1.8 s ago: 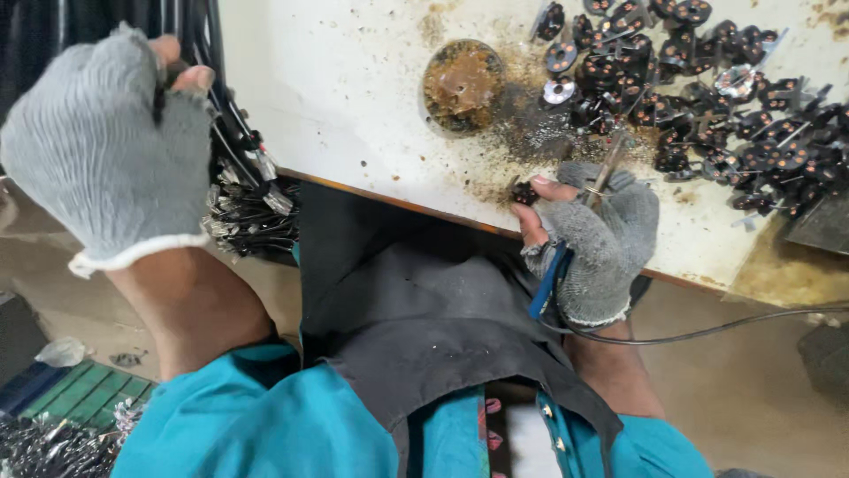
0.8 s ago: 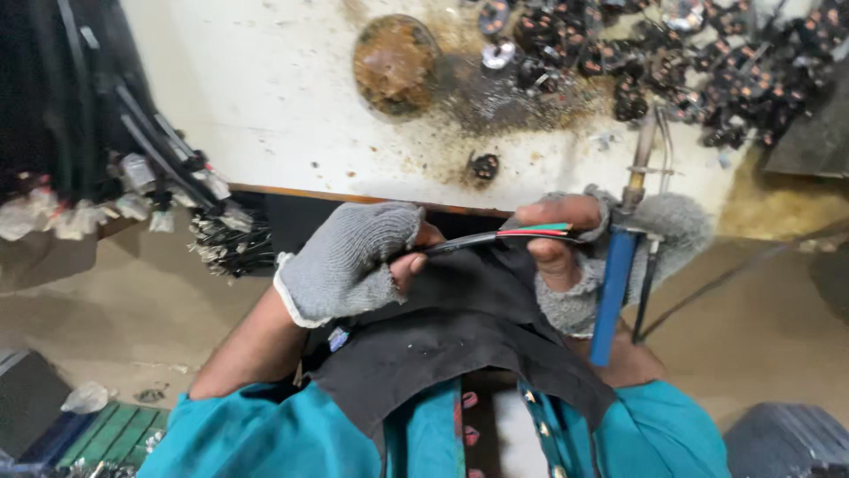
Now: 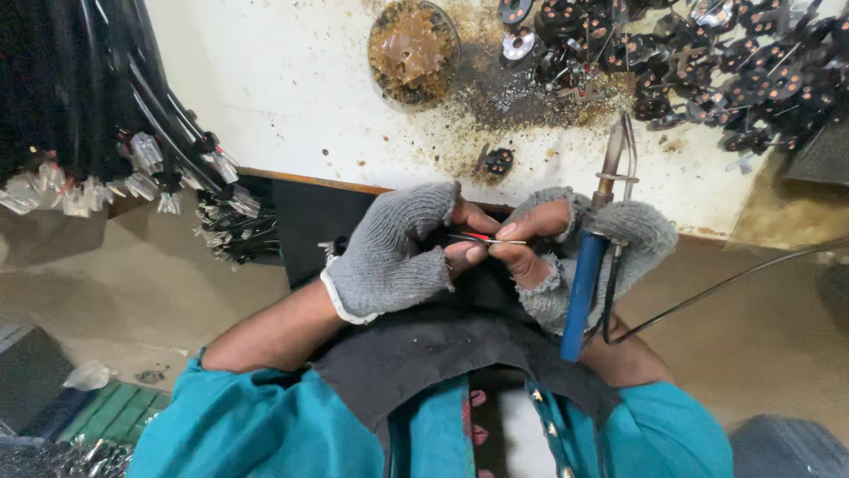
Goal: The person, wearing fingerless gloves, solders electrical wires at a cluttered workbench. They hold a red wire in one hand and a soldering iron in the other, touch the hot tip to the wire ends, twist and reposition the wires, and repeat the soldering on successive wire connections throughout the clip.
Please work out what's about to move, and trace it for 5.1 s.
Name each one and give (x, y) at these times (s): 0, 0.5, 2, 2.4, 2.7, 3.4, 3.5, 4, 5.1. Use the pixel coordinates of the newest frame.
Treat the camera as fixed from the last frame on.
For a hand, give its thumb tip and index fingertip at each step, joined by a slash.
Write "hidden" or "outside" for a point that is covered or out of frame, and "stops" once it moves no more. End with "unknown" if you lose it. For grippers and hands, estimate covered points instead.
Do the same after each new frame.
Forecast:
blue-handled soldering iron: (596, 236) (597, 225) (551, 187) (559, 233) (552, 253) (524, 261) (523, 261) (539, 261) (529, 262)
black cable with red and green wires: (438, 236) (447, 224) (367, 198) (438, 189) (446, 185) (451, 187) (453, 185) stops
left hand: (475, 252)/(476, 229) (465, 248)/(453, 219) (417, 176)/(401, 177) (470, 201)/(465, 178) (471, 197)/(464, 175) (478, 198)/(460, 169) (478, 198)/(461, 169) stops
right hand: (488, 237)/(500, 218) (515, 219)/(545, 193) (487, 182)/(514, 168) (517, 267)/(553, 198) (508, 256)/(531, 227) (507, 237)/(514, 262) (505, 242)/(516, 263) (517, 241)/(524, 238) (507, 249)/(518, 255)

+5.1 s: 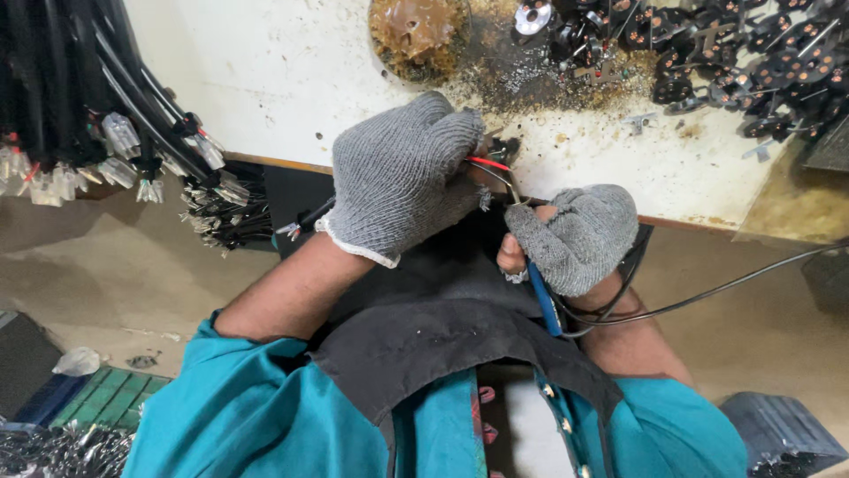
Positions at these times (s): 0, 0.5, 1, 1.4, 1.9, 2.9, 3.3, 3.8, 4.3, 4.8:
blue-handled soldering iron: (529, 250) (596, 218) (579, 183) (594, 173) (627, 198) (626, 214) (622, 182) (606, 177) (596, 212) (539, 176)
black cable with red and green wires: (455, 163) (460, 165) (459, 168) (461, 165) (447, 199) (409, 197) (295, 73) (304, 64) (432, 211) (440, 186)
small round black switch part: (496, 147) (496, 147) (496, 147) (496, 147) (501, 162) (404, 124) outside outside (493, 170) (493, 158)
left hand: (482, 178)/(468, 147) (477, 182)/(465, 146) (483, 178)/(470, 147) (483, 178)/(463, 148) (485, 212)/(475, 190) (435, 172)/(413, 179) (363, 60)/(337, 77) (360, 53)/(339, 66) (473, 246)/(458, 235) (461, 204)/(451, 182)
right hand: (507, 237)/(518, 243) (561, 212)/(573, 174) (519, 170)/(549, 156) (491, 182)/(544, 145) (505, 196)/(521, 182) (526, 189)/(546, 174) (539, 150)/(550, 156) (530, 153)/(536, 157) (491, 198)/(527, 155) (496, 162)/(491, 150)

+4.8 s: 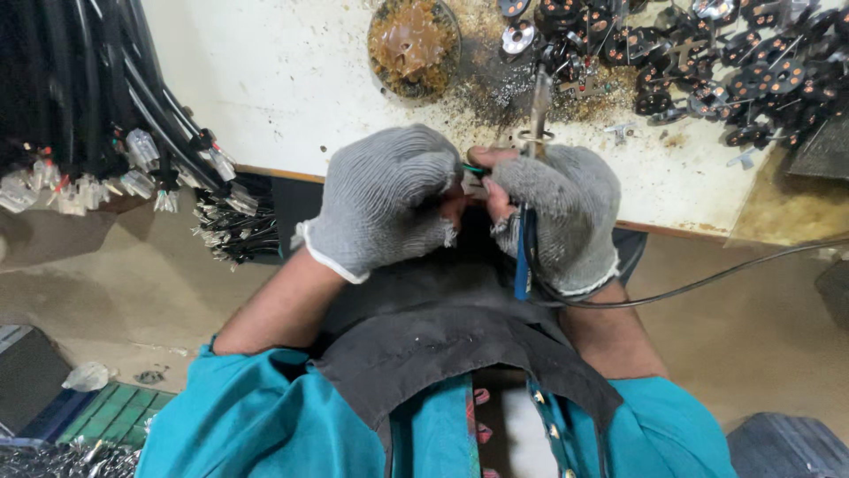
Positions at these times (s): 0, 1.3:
blue-handled soldering iron: (532, 186) (542, 255)
black cable with red and green wires: (438, 197) (441, 180)
left hand: (458, 214)/(448, 192) (462, 180)/(450, 170)
right hand: (491, 174)/(486, 162) (491, 260)/(513, 218)

